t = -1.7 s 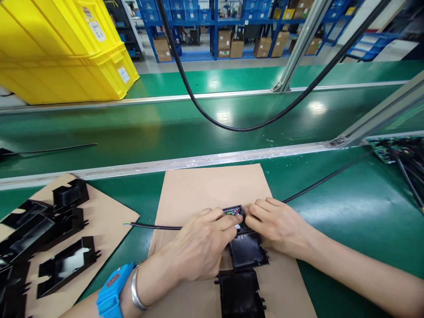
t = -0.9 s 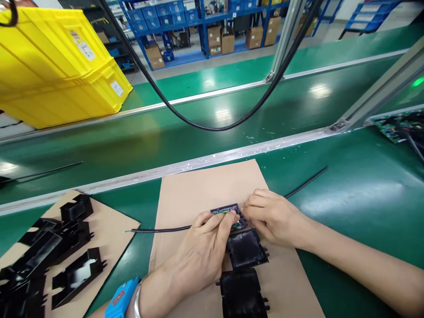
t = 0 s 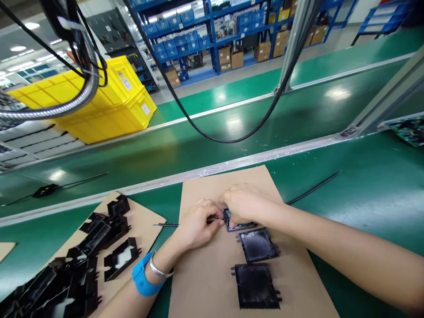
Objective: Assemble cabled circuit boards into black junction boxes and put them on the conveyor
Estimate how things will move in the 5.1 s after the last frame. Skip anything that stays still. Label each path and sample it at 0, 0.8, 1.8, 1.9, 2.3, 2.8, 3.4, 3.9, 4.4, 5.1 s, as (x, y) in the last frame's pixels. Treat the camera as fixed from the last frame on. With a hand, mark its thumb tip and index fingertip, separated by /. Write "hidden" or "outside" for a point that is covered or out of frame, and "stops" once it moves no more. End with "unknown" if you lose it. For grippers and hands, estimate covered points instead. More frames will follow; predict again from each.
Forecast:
black junction box with cabled board: (237, 219) (225, 146) (120, 182) stops
green circuit board with cables: hidden hidden outside outside (355, 243) (351, 133) (362, 127) hidden (325, 240) (306, 275)
green circuit board with cables: hidden hidden (333, 194) (347, 197) (302, 205) (299, 139) (294, 146) (353, 141) (287, 241) (300, 288)
green circuit board with cables: hidden hidden (356, 237) (376, 249) (381, 228) (332, 142) (299, 161) (407, 147) (314, 295) outside
green circuit board with cables: hidden hidden (363, 279) (379, 295) outside (354, 150) (296, 176) outside outside outside
left hand: (220, 222)/(222, 222) (210, 155)/(207, 151) (422, 295)/outside outside unknown
right hand: (229, 229)/(228, 211) (273, 144)/(266, 134) unknown

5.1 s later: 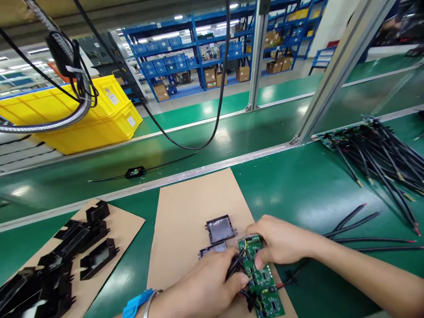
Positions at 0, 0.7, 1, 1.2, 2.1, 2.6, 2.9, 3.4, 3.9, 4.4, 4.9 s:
green circuit board with cables: (251, 246) (268, 274) (250, 248) (234, 236) (211, 230) (210, 230) (209, 230) (211, 229) (212, 229) (212, 229) (216, 230)
green circuit board with cables: (256, 263) (266, 289) (255, 263) (243, 251) stops
green circuit board with cables: (262, 281) (270, 301) (257, 267) (252, 264) stops
green circuit board with cables: (270, 304) (269, 296) stops
left hand: (245, 278)/(244, 272) (243, 316)/(248, 271) (217, 269)/(226, 272) (210, 255)/(218, 238) (208, 242)/(209, 219) (205, 240)/(211, 221) (205, 240)/(211, 219) (205, 241)/(211, 220) (196, 233)/(199, 237) (193, 239)/(200, 242) (196, 233)/(200, 235)
right hand: (257, 265)/(255, 249) (279, 271)/(266, 272) (264, 252)/(264, 251) (248, 243)/(267, 255) (219, 230)/(213, 225) (220, 228)/(219, 227) (217, 228)/(219, 227) (217, 227)/(219, 228) (218, 227)/(217, 229) (219, 228)/(217, 228) (206, 231)/(207, 221)

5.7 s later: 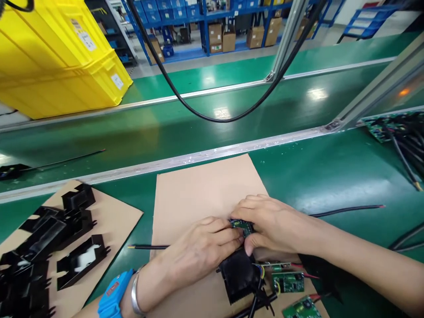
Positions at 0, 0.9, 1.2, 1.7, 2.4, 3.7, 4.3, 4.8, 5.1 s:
black junction box: (238, 230) (238, 230) (239, 228) (242, 231) (250, 234) (118, 152) stops
black junction box: (239, 276) (239, 276) (239, 276) (239, 276) (239, 276) (239, 276) (239, 276) (240, 273) (234, 247)
green circuit board with cables: (240, 227) (238, 228) (239, 225) (242, 229) (250, 232) (118, 152) stops
green circuit board with cables: (276, 266) (276, 266) (276, 266) (276, 266) (276, 266) (276, 266) (247, 229) (232, 260) (232, 244)
left hand: (235, 250)/(244, 245) (230, 249)/(243, 245) (229, 252)/(239, 251) (220, 250)/(245, 243) (222, 246)/(251, 230) (212, 191)/(213, 188) (250, 248)/(244, 259) (229, 296)/(229, 260) (221, 265)/(227, 231)
right hand: (248, 253)/(239, 226) (264, 225)/(265, 237) (260, 230)/(262, 237) (266, 222)/(257, 224) (264, 221)/(254, 223) (279, 224)/(280, 217) (267, 226)/(256, 221) (251, 261)/(244, 258) (246, 246)/(241, 241)

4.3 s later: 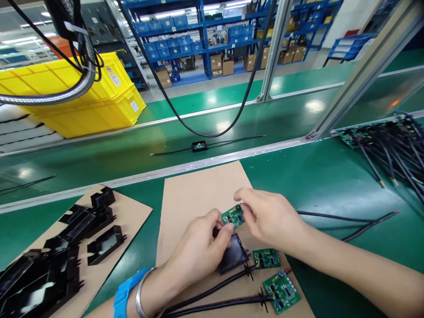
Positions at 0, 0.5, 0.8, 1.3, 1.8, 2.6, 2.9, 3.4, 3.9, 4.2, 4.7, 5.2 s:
black junction box: (232, 254) (228, 253) (224, 234) (224, 233) (223, 233) (222, 234) (225, 235) (229, 233) stops
green circuit board with cables: (233, 216) (223, 246) (224, 233) (223, 235) (222, 234) (220, 234) (224, 238) (230, 233) stops
left hand: (232, 226)/(228, 235) (218, 268)/(219, 242) (213, 248)/(219, 221) (214, 246)/(217, 224) (205, 240)/(207, 233) (196, 238)/(206, 241) (201, 231)/(208, 235) (220, 253)/(230, 240) (219, 247)/(231, 240) (218, 248)/(229, 239) (220, 253)/(229, 244) (222, 248)/(228, 242)
right hand: (245, 210)/(237, 207) (236, 242)/(230, 240) (233, 232)/(230, 228) (232, 229)/(230, 233) (231, 228)/(228, 234) (223, 230)/(221, 225) (213, 225)/(212, 220) (239, 248)/(232, 226) (245, 239)/(233, 217) (253, 222)/(257, 230) (245, 220)/(253, 227) (238, 220)/(246, 232)

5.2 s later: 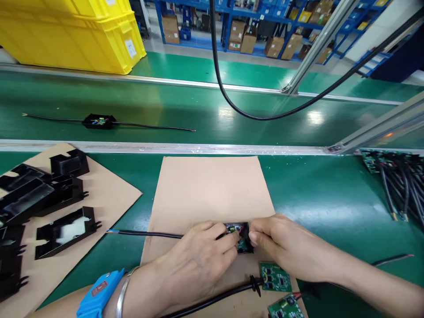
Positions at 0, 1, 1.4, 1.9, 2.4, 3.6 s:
black junction box: (237, 238) (239, 240) (241, 238) (242, 234) (256, 244) (251, 247)
green circuit board with cables: (236, 237) (240, 238) (241, 236) (242, 232) (256, 245) (251, 247)
left hand: (228, 261)/(235, 252) (228, 259)/(234, 254) (226, 258)/(233, 256) (229, 263)/(249, 251) (222, 255)/(246, 233) (224, 257)/(229, 224)
right hand: (255, 232)/(264, 249) (264, 233)/(262, 245) (257, 244)/(259, 249) (260, 233)/(253, 240) (259, 235)/(253, 238) (279, 246)/(276, 236)

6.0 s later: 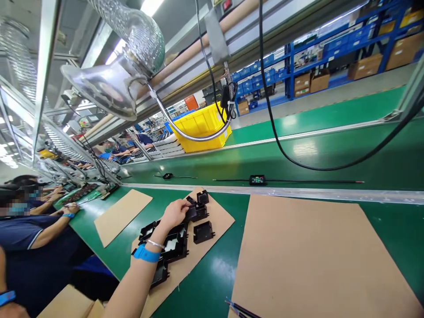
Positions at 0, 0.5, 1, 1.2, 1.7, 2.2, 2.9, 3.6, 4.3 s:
green circuit board with cables: hidden hidden hidden outside (344, 289) (341, 297) (333, 297) (336, 299) (321, 297)
black junction box: (203, 232) (206, 250) (298, 275) (357, 309) (358, 306) (342, 299) (335, 299) (340, 299) (329, 302)
black junction box: (190, 213) (205, 231) (300, 247) (342, 265) (328, 252) stops
left hand: (193, 209)/(192, 205) (206, 242)/(205, 239) (295, 255)/(291, 255) (361, 293)/(360, 290) (346, 291)/(346, 295) (326, 315)/(326, 281) (321, 311)/(323, 279) (306, 282)/(311, 300) (306, 284)/(313, 295)

